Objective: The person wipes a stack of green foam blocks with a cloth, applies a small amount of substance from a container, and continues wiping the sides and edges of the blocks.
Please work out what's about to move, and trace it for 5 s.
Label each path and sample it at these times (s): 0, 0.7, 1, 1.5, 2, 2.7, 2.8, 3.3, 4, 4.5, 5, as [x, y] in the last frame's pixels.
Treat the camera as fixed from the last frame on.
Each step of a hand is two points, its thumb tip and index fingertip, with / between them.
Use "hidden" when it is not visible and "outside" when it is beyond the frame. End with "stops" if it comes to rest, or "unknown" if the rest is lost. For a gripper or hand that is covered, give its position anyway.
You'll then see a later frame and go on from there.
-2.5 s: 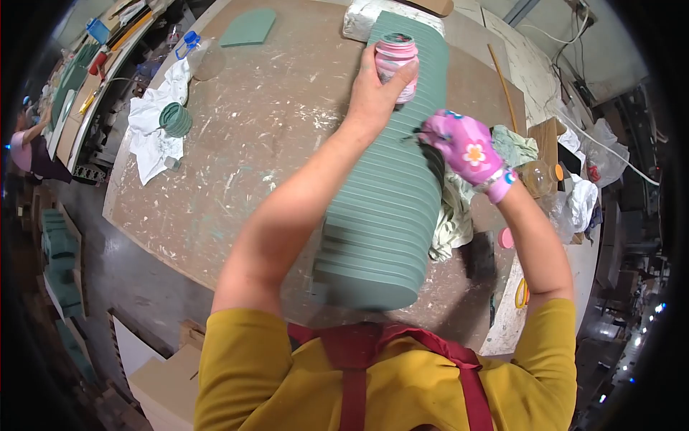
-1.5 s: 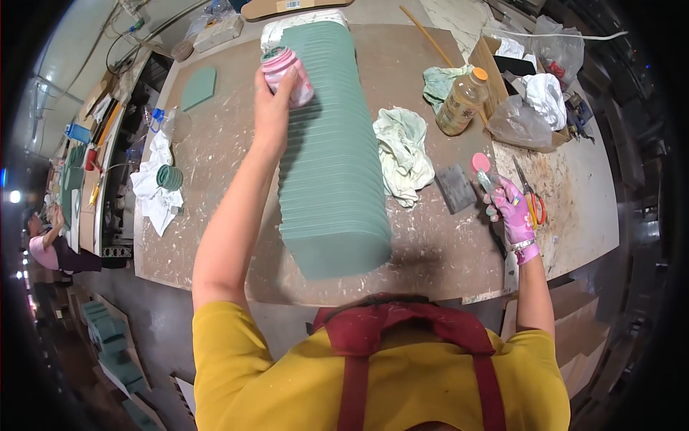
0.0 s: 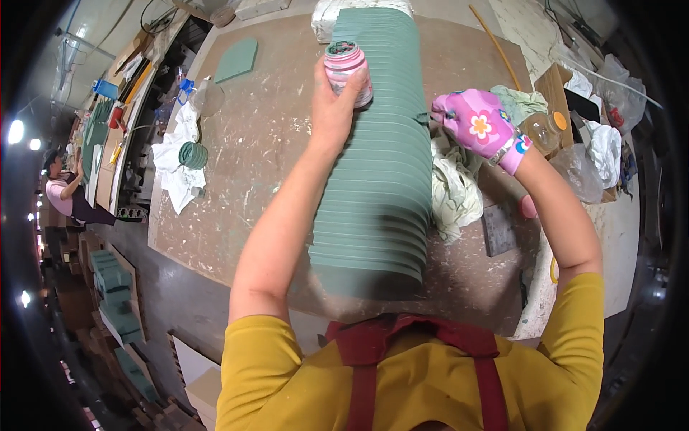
pink paint jar: [348, 72] [345, 75] [370, 86] [455, 258] [477, 291] [533, 215] [538, 198] [536, 188] stops
pink jar lid: [527, 207] [527, 207] [527, 207] [517, 242] [498, 288] [549, 214] [552, 196] [550, 185] stops
thin touch-up brush: [428, 116] [486, 150] [504, 162] [527, 179] [499, 251] [561, 184] [565, 168] [547, 202] hidden hidden hidden
green-stained white wiping cloth: [455, 189] [455, 189] [455, 189] [455, 189] [455, 189] [455, 189] [455, 189] [455, 189] [495, 237] [436, 174] [379, 199]
left hand: [363, 69]/[338, 53] [357, 72]/[334, 55] [389, 90]/[370, 69] [465, 284]/[454, 230] [486, 311]/[491, 260] [535, 236]/[539, 197] [536, 214]/[544, 179] [512, 211]/[507, 184] [441, 307]/[450, 286] [365, 260]/[326, 200] [372, 272]/[337, 206]
right hand: [439, 120]/[439, 115] [522, 186]/[515, 163] [539, 199]/[546, 183] [516, 203]/[523, 187] [492, 296]/[497, 269] [544, 228]/[557, 193] [545, 205]/[560, 175] [537, 226]/[543, 207] [540, 222]/[525, 203] [416, 216]/[420, 201] [386, 200]/[395, 171]

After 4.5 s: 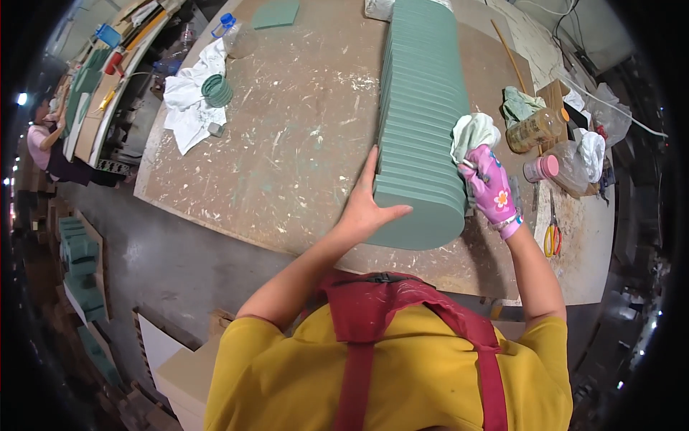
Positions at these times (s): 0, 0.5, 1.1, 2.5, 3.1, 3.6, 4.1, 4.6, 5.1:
green-stained white wiping cloth: [474, 137] [437, 146] [429, 143] [407, 74] [405, 70] [399, 68] [385, 44] [360, 61] [370, 43]
left hand: [405, 208]/[371, 146] [413, 219]/[383, 152] [407, 224]/[405, 181] [352, 120]/[357, 110] [430, 99]/[436, 71] [410, 86]/[413, 61] [378, 41]/[397, 33] [371, 37]/[396, 36] [396, 25]/[400, 19]
right hand: [458, 167]/[460, 156] [451, 141]/[452, 122] [371, 171]/[368, 163] [334, 80]/[331, 64] [422, 134]/[451, 106] [428, 104]/[451, 81] [415, 71]/[440, 51] [416, 70]/[440, 50] unknown

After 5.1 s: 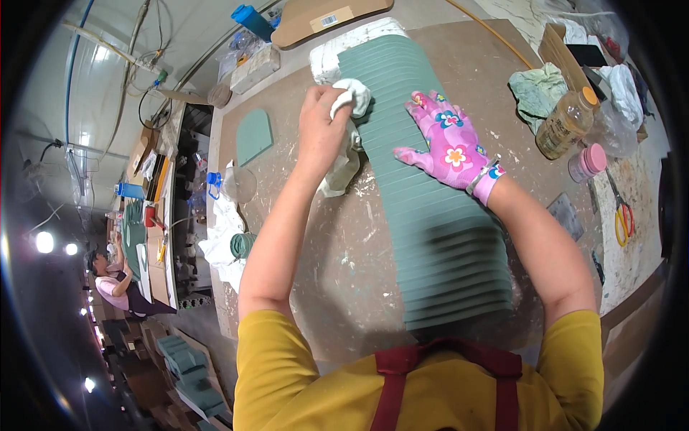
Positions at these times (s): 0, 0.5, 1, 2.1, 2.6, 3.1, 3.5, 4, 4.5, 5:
green-stained white wiping cloth: [347, 129] [302, 170] [316, 155] [341, 101] [335, 113] [338, 79] [304, 96] [320, 68] [315, 66] [327, 69]
left hand: [352, 109]/[352, 97] [306, 148]/[317, 137] [324, 120]/[324, 106] [330, 82]/[342, 72] [330, 85]/[339, 78] [339, 65]/[351, 59] [325, 68]/[337, 60] [359, 50]/[372, 41] [364, 42]/[377, 37] [358, 45]/[371, 41]

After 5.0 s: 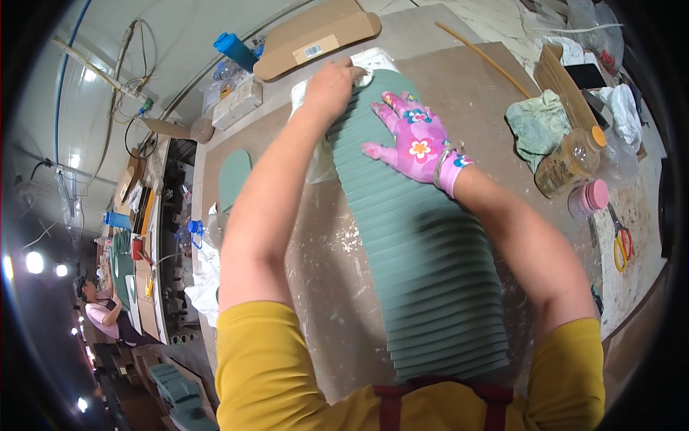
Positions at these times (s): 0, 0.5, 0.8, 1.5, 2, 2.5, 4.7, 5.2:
green-stained white wiping cloth: [312, 108] [299, 111] [288, 163] [472, 362] [591, 240] [594, 233] [585, 258] [583, 277]
stack of green foam blocks: [415, 210] [415, 210] [415, 210] [415, 210] [424, 248] [434, 254] [437, 235] [437, 260]
left hand: [346, 81]/[359, 75] [338, 82]/[347, 74] [268, 143]/[275, 134] [435, 406]/[440, 358] [430, 360]/[380, 337] [423, 363]/[378, 334] [395, 213]/[359, 185] [388, 211]/[361, 178]

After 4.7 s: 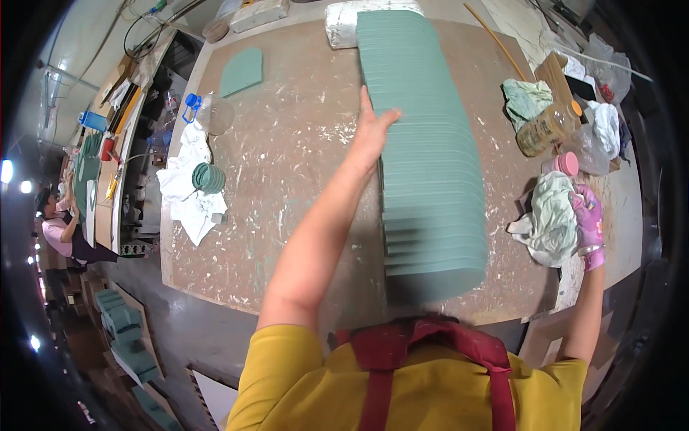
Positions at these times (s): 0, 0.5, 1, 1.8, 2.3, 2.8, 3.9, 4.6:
stack of green foam blocks: [426, 151] [431, 175] [354, 126] stops
small green sponge: [219, 218] hidden hidden hidden [238, 201] [235, 161] [203, 161] [212, 164]
green-coated stirring stick: hidden hidden hidden hidden hidden [211, 173] [196, 183] [212, 177]
left hand: [401, 111]/[367, 90] [396, 106]/[373, 82] [370, 122]/[347, 100] [199, 232]/[196, 223] [206, 189]/[205, 183] [192, 173]/[199, 175] [186, 190]/[191, 192] [206, 199]/[212, 194]
right hand: [569, 196]/[569, 183] [490, 256]/[489, 230] [482, 281]/[484, 255] [224, 217]/[227, 213] [239, 202]/[245, 189] [249, 153]/[242, 152] [208, 160]/[213, 144] [220, 152]/[220, 158]

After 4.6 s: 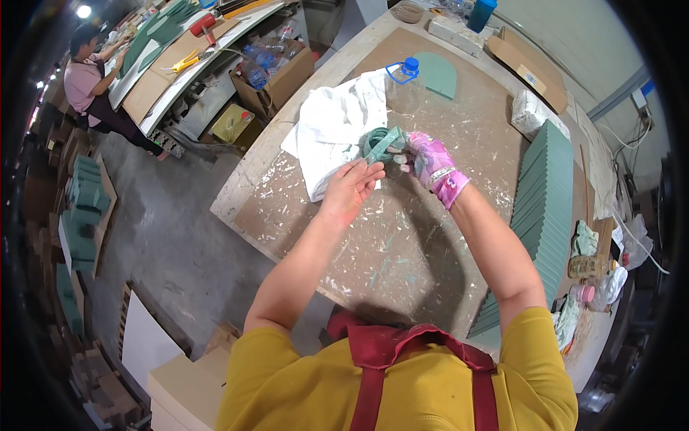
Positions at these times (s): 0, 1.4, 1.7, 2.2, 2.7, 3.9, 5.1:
small green sponge: [399, 140] [407, 137] [386, 131] [395, 133] [396, 134] [553, 305] [542, 287]
left hand: [361, 163]/[364, 161] [352, 153]/[354, 154] [364, 150]/[363, 148] [369, 146]/[366, 143] [370, 145]/[366, 141] [490, 318]/[488, 274] [490, 321]/[492, 278]
right hand: [406, 133]/[397, 137] [416, 134]/[412, 132] [390, 133]/[395, 118] [399, 130]/[398, 120] [398, 129]/[399, 120] [561, 312]/[553, 296] [533, 296]/[542, 281]

